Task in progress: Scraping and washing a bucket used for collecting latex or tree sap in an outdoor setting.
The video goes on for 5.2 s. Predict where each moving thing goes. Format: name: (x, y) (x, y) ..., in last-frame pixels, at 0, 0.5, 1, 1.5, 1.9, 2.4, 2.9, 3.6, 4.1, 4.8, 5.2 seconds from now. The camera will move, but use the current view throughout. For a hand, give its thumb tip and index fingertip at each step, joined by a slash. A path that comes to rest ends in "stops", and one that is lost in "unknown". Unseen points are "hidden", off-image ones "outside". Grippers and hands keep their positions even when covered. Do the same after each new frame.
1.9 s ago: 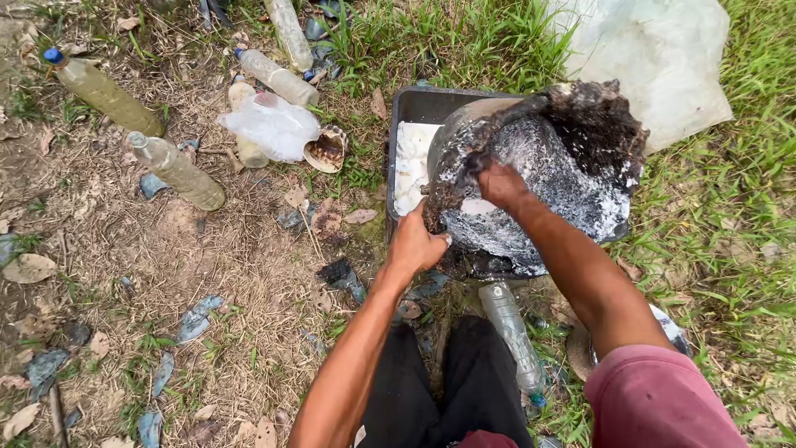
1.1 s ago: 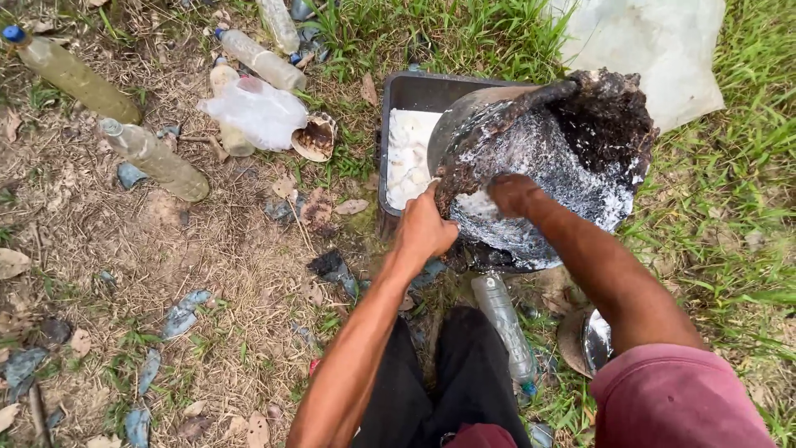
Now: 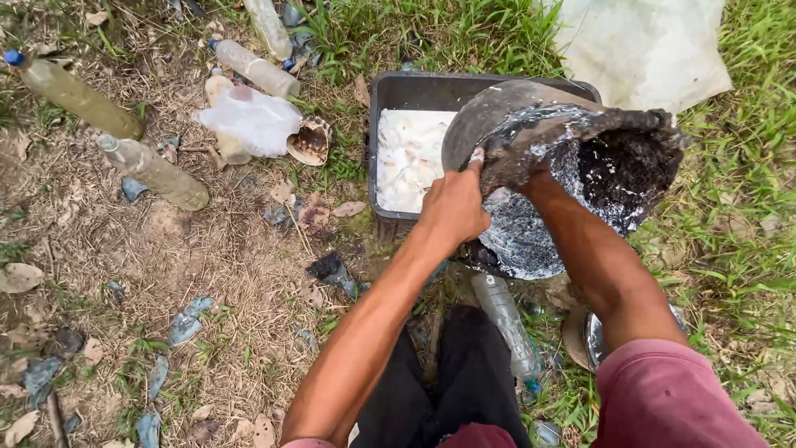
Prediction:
large latex-crusted bucket: (560, 174) (556, 176) (562, 176) (578, 174) (584, 174) (581, 180) (588, 183) (607, 182) (605, 187) (616, 189) (620, 185)
left hand: (477, 210)/(474, 159) (485, 206)/(484, 155) (502, 198)/(494, 149) (517, 202)/(507, 146) (516, 209)/(512, 155) (497, 214)/(501, 163) (516, 220)/(512, 152) (541, 199)/(544, 166) (537, 193)/(538, 173) (561, 187)/(565, 175) (564, 191)/(563, 172)
right hand: (502, 176)/(504, 159) (498, 188)/(500, 177) (505, 202)/(507, 199) (516, 208)/(518, 199) (521, 202)/(524, 189) (507, 215)/(524, 208) (559, 218)/(548, 201) (533, 213)/(534, 196) (536, 193)/(535, 182) (592, 159)/(572, 155) (581, 194)/(565, 190)

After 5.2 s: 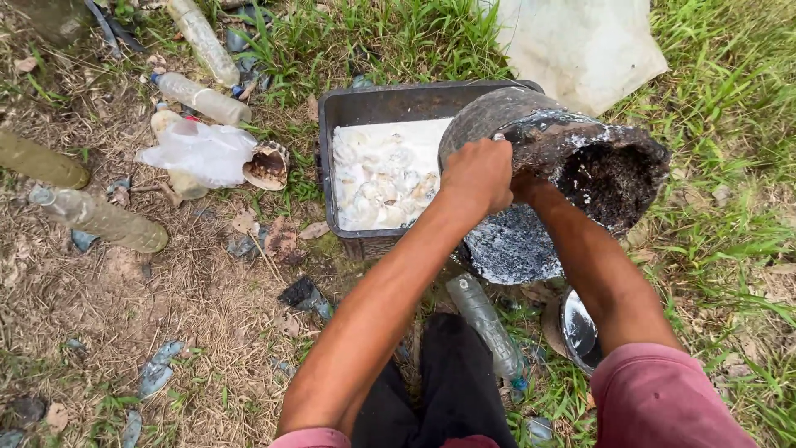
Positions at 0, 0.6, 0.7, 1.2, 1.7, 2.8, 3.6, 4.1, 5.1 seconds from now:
large latex-crusted bucket: (550, 178) (551, 175) (550, 176) (542, 173) (548, 182) (537, 187) (514, 174) (476, 170) (420, 164)
white lump of latex: hidden hidden hidden hidden hidden hidden hidden (412, 157) (405, 123)
left hand: (499, 190)/(496, 171) (498, 187)/(499, 167) (499, 188)/(498, 168) (487, 185)/(485, 168) (476, 197)/(469, 175) (453, 237)/(434, 192) (438, 254)/(410, 210) (394, 249)/(356, 220) (373, 264)/(371, 287)
right hand: (524, 187)/(511, 184) (518, 149)/(518, 141) (520, 153)/(521, 143) (505, 184)/(509, 176) (498, 148)/(507, 132) (485, 131)/(504, 118) (451, 120)/(457, 117) (407, 159)/(417, 159) (392, 134)/(398, 126)

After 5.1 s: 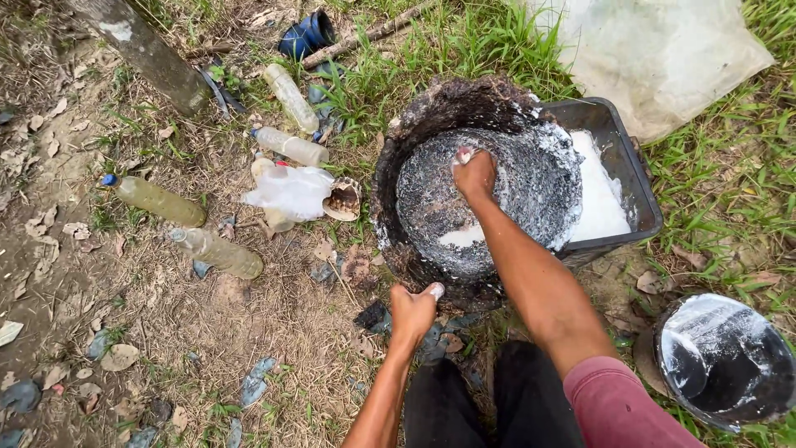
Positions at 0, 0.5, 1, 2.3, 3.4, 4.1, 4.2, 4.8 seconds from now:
large latex-crusted bucket: (476, 193) (502, 202) (519, 198) (531, 201) (522, 195) (516, 196) stops
left hand: (434, 288)/(431, 310) (446, 290)/(410, 290) (452, 294)/(417, 272) (458, 288)/(420, 266) (447, 282)/(424, 269) (432, 282)/(416, 264) (440, 280)/(417, 262) (429, 286)/(407, 264)
right hand: (453, 167)/(459, 159) (458, 166)/(466, 161) (443, 191)/(449, 190) (459, 198)/(469, 191) (463, 189)/(468, 194) (468, 211)/(470, 207) (463, 222)/(464, 220) (452, 226)/(445, 218)

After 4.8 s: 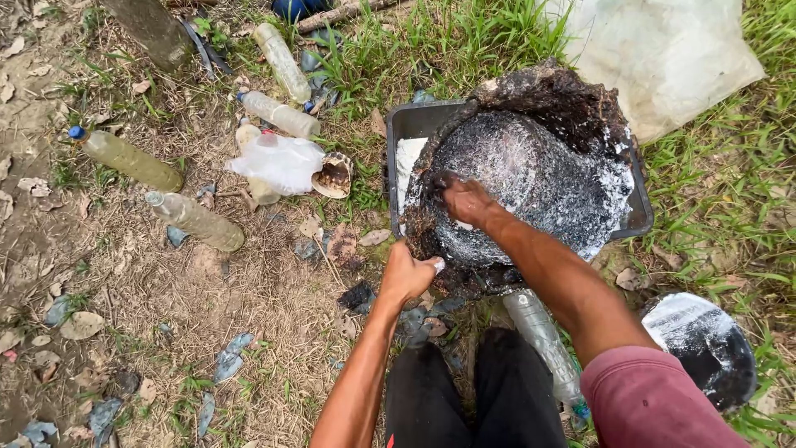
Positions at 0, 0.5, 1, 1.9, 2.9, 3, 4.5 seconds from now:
large latex-crusted bucket: (517, 178) (515, 178) (518, 182) (528, 181) (550, 188) (569, 199) (562, 199)
left hand: (423, 266)/(400, 243) (429, 267)/(398, 244) (422, 268)/(400, 242) (438, 259)/(406, 233) (465, 251)/(446, 220) (481, 253)/(464, 220) (457, 249)/(442, 206)
right hand: (446, 208)/(440, 199) (442, 205)/(433, 200) (450, 211)/(450, 204) (468, 184)/(473, 185) (532, 172)/(532, 170) (550, 168)/(542, 157) (488, 228)/(489, 217)

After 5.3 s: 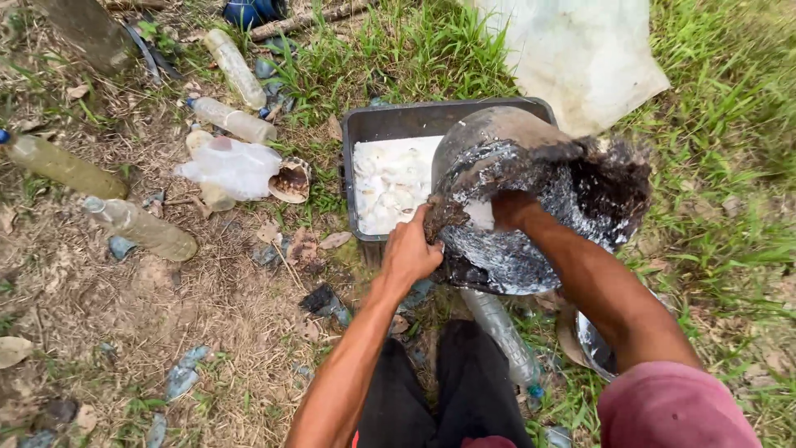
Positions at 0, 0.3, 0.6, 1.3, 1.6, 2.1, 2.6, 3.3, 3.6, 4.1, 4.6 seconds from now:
large latex-crusted bucket: (537, 199) (545, 197) (526, 178) (496, 81) (495, 83) (490, 78) (433, 110) (232, 218) (242, 280) (258, 310) (249, 319)
white lump of latex: hidden (538, 190) (540, 161) hidden hidden hidden (466, 109) (363, 183) (314, 246) (323, 256) (501, 215)
left hand: (436, 243)/(424, 202) (449, 231)/(436, 203) (450, 181)/(457, 160) (429, 155)/(425, 144) (435, 149)/(425, 138) (427, 151)/(417, 141) (373, 139)/(370, 118) (218, 305)/(185, 320) (230, 348)/(205, 361) (249, 384)/(212, 400) (377, 279)/(361, 251)
right hand: (497, 214)/(501, 200) (539, 198)/(547, 185) (533, 166)/(532, 141) (506, 128)/(503, 109) (527, 182)/(522, 163) (495, 115)/(490, 99) (481, 127)/(472, 108) (354, 163)/(352, 152) (301, 232)/(302, 226) (306, 246)/(314, 241) (483, 204)/(493, 202)

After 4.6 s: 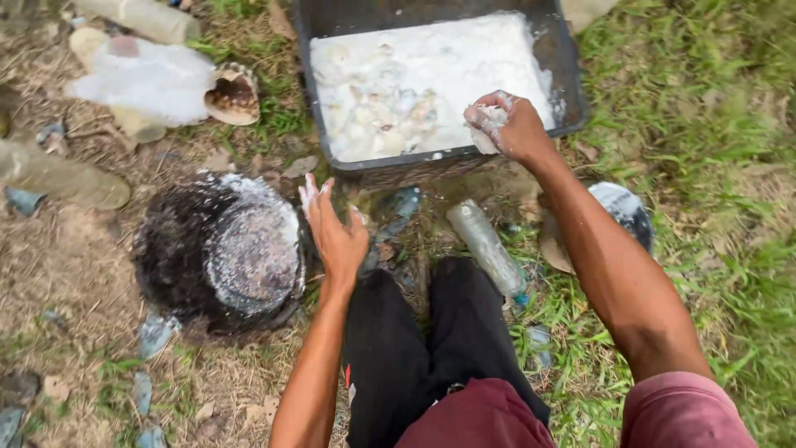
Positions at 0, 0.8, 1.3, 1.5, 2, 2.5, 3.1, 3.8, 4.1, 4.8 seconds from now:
small black bucket with wire handle: (609, 224) (618, 220) (681, 178) (633, 131) (368, 35) (343, 19) (355, 56) (375, 58) (405, 60) (453, 48)
white lump of latex: (488, 127) (649, 257) (692, 96) (624, 81) (457, 46) (347, 14) (315, 86) (354, 102) (356, 102) hidden
left hand: (351, 212)/(329, 182) (522, 230)/(525, 211) (605, 148)/(602, 96) (573, 82)/(566, 32) (294, 72)/(283, 43) (292, 72)/(285, 49) (291, 81)/(287, 47) (329, 116)/(319, 95) (330, 115)/(327, 93) (347, 84)/(339, 34)
right hand: (467, 114)/(478, 111) (646, 238)/(641, 252) (700, 125)/(708, 114) (637, 45)/(636, 45) (448, 48)/(453, 17) (335, 7)/outside (322, 84)/(306, 76) (366, 102)/(341, 93) (365, 115)/(344, 104) (376, 63)/(382, 39)

